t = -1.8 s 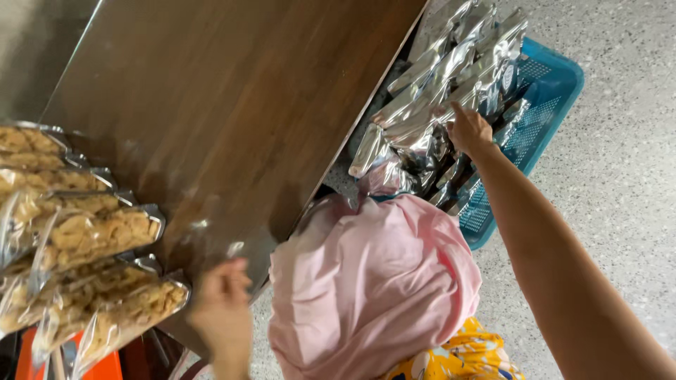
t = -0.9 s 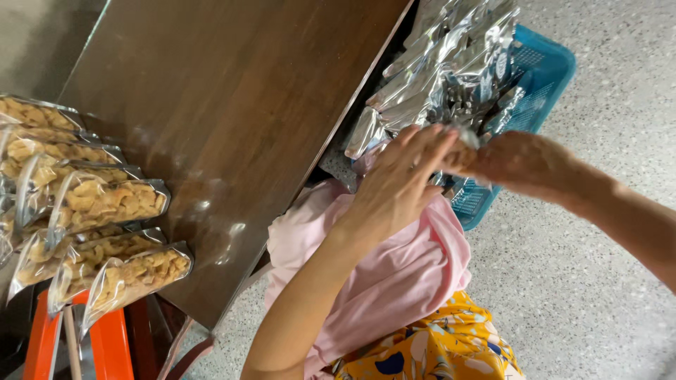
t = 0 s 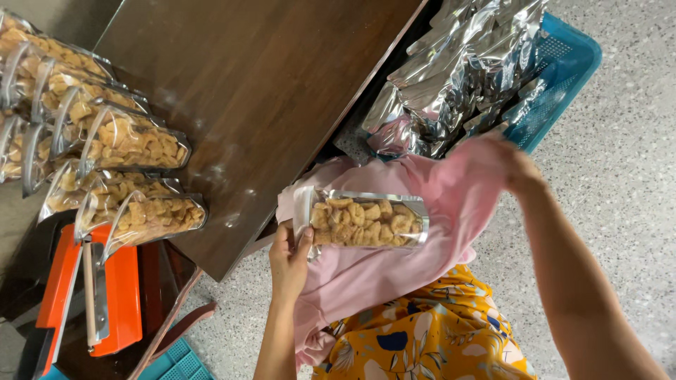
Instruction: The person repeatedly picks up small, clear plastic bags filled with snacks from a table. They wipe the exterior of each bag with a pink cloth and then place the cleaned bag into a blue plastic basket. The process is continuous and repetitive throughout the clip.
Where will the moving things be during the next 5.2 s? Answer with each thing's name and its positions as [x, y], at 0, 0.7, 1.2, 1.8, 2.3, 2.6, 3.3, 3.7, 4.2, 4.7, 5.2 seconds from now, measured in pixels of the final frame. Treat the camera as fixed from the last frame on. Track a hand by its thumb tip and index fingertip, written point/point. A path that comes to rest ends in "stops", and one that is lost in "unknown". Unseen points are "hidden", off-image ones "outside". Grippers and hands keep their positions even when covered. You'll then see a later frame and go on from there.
pink cloth: [396, 248] [380, 224] [382, 241] [371, 235] [404, 223] [367, 221] [385, 225] [371, 237] [389, 219] [362, 239] [374, 247]
clear foil-backed snack bag: [361, 220] [362, 209] [374, 202] [358, 212] [381, 207] [358, 241] [372, 226] [372, 225] [387, 259] [383, 234] [386, 225]
left hand: [309, 231]/[306, 229] [344, 239]/[346, 234] [338, 229]/[339, 223] [346, 229]/[349, 226] [336, 229]/[333, 231] [351, 250]/[346, 247] [353, 236]/[352, 236] [349, 237]/[349, 237] [400, 229]/[410, 223] [391, 194]/[395, 185] [394, 183]/[402, 174]
right hand: [472, 172]/[469, 149] [387, 254]/[391, 238] [461, 153]/[453, 151] [362, 190]/[369, 183] [565, 176]/[543, 179] [366, 246]/[364, 228] [484, 209]/[465, 199] [415, 173]/[417, 164] [515, 226]/[482, 207] [433, 222]/[431, 213] [416, 181]/[415, 177]

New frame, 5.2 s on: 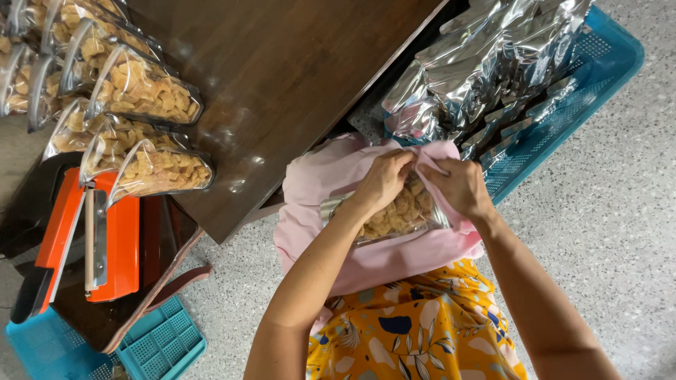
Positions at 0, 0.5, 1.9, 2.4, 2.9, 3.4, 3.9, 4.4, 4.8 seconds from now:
clear foil-backed snack bag: [393, 211] [389, 207] [379, 216] [391, 213] [394, 215] [394, 213] [391, 204] [389, 201] [385, 216]
left hand: [405, 169]/[414, 162] [402, 162]/[403, 158] [420, 178]/[402, 143] [400, 165]/[407, 154] [405, 157]/[408, 152] [404, 158]/[404, 148] [406, 155]/[408, 151] [407, 152]/[408, 149] [404, 179]/[408, 182]
right hand: [428, 170]/[427, 166] [446, 212]/[447, 212] [421, 189]/[429, 173] [417, 166]/[428, 161] [421, 166]/[423, 159] [420, 162]/[428, 158] [415, 156]/[419, 156] [447, 202]/[447, 198] [448, 207]/[449, 204]

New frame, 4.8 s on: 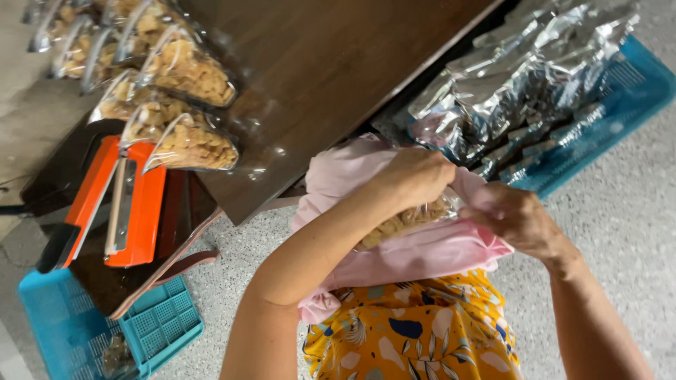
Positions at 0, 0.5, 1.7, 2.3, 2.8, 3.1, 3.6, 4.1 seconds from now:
pink cloth: [396, 237] [396, 225] [396, 243] [396, 243] [396, 243] [396, 243] [473, 215] [485, 222]
clear foil-backed snack bag: [407, 216] [233, 87] [224, 100] stops
clear foil-backed snack bag: hidden hidden [558, 81] [588, 99] [489, 182] [411, 183] [394, 198] [404, 190]
left hand: [433, 181]/[436, 185] [188, 74]/[193, 59] [354, 152]/[356, 148] [409, 141]/[416, 130] [476, 171]/[487, 146] [357, 172]/[356, 167] [342, 204]/[346, 198] [356, 204]/[357, 198]
right hand: [475, 212]/[475, 209] [478, 194]/[475, 202] [534, 83]/[553, 69] [616, 101]/[628, 95] [526, 168]/[535, 151] [498, 174]/[511, 195] [590, 169]/[551, 162] [627, 213]/[614, 185]

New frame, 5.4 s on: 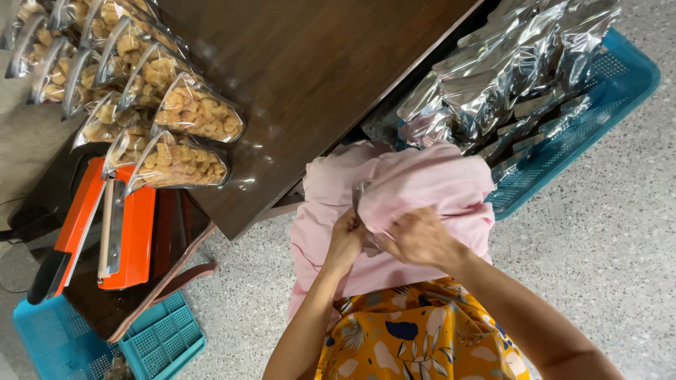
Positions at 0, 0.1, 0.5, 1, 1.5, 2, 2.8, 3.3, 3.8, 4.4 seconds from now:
pink cloth: [393, 211] [392, 216] [394, 233] [391, 213] [393, 233] [389, 222] [389, 233] [384, 236] stops
clear foil-backed snack bag: [375, 211] [374, 216] [406, 187] [365, 219] [399, 198] [375, 210] [401, 216] [399, 200] stops
left hand: [370, 221]/[374, 215] [367, 220]/[371, 215] [361, 210]/[362, 201] [356, 227]/[354, 229] [361, 216]/[365, 213] [358, 215]/[359, 216] [432, 183]/[445, 178] [418, 162]/[420, 160] [419, 165]/[423, 161] [416, 161]/[415, 158]
right hand: [387, 240]/[401, 235] [375, 215]/[382, 207] [520, 170]/[510, 172] [376, 234]/[389, 230] [510, 156]/[495, 158] [390, 188]/[390, 179] [459, 232]/[441, 223] [453, 214]/[453, 207] [439, 179]/[439, 173] [447, 195]/[446, 190]

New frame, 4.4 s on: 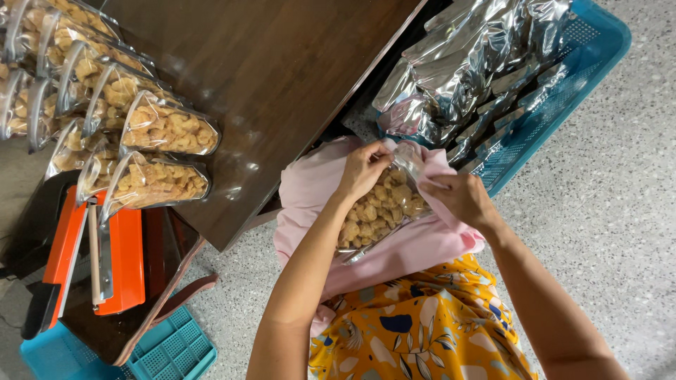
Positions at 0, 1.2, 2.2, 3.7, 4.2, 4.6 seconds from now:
pink cloth: [375, 237] [382, 233] [371, 233] [384, 224] [384, 219] [386, 228]
clear foil-backed snack bag: [382, 203] [384, 209] [381, 210] [328, 209] [194, 165] [197, 168]
left hand: [393, 158]/[391, 155] [421, 165]/[397, 145] [397, 157]/[401, 152] [302, 193]/[303, 203] [155, 176]/[153, 173] [180, 175]/[151, 147]
right hand: [428, 188]/[427, 183] [486, 184]/[483, 169] [409, 172]/[407, 163] [470, 164]/[468, 159] [452, 184]/[463, 190] [453, 186]/[473, 179]

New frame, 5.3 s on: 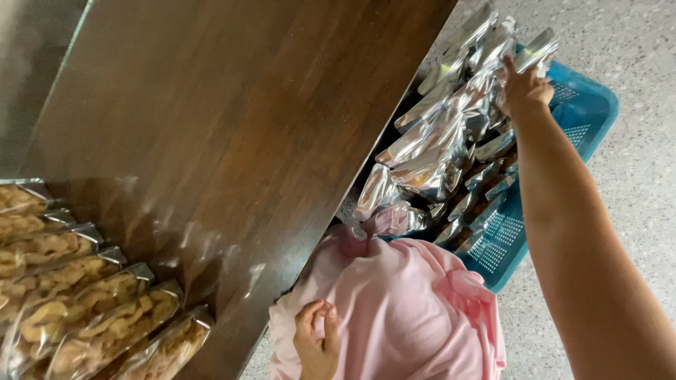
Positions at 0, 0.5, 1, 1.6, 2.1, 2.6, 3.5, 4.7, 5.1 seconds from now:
pink cloth: [396, 311] [396, 311] [396, 311] [401, 312] [439, 320] [406, 318] [399, 299] [403, 310] [405, 330]
clear foil-backed snack bag: [526, 63] [519, 96] [497, 348] [378, 330] [390, 303] [386, 318] [371, 345] [383, 379] [404, 347]
left hand: [335, 315]/[323, 304] [345, 293]/[335, 282] [481, 341]/[482, 297] [318, 367]/[323, 347] [341, 336]/[341, 326] [363, 346]/[369, 336] [365, 353]/[371, 351] outside outside
right hand: [500, 92]/[508, 56] [545, 88]/[556, 75] [512, 300]/[507, 299] [465, 229]/[454, 231] [667, 231]/[616, 207] outside/[457, 314] [408, 371]/[403, 336] [390, 377]/[393, 370] [485, 251]/[463, 247]

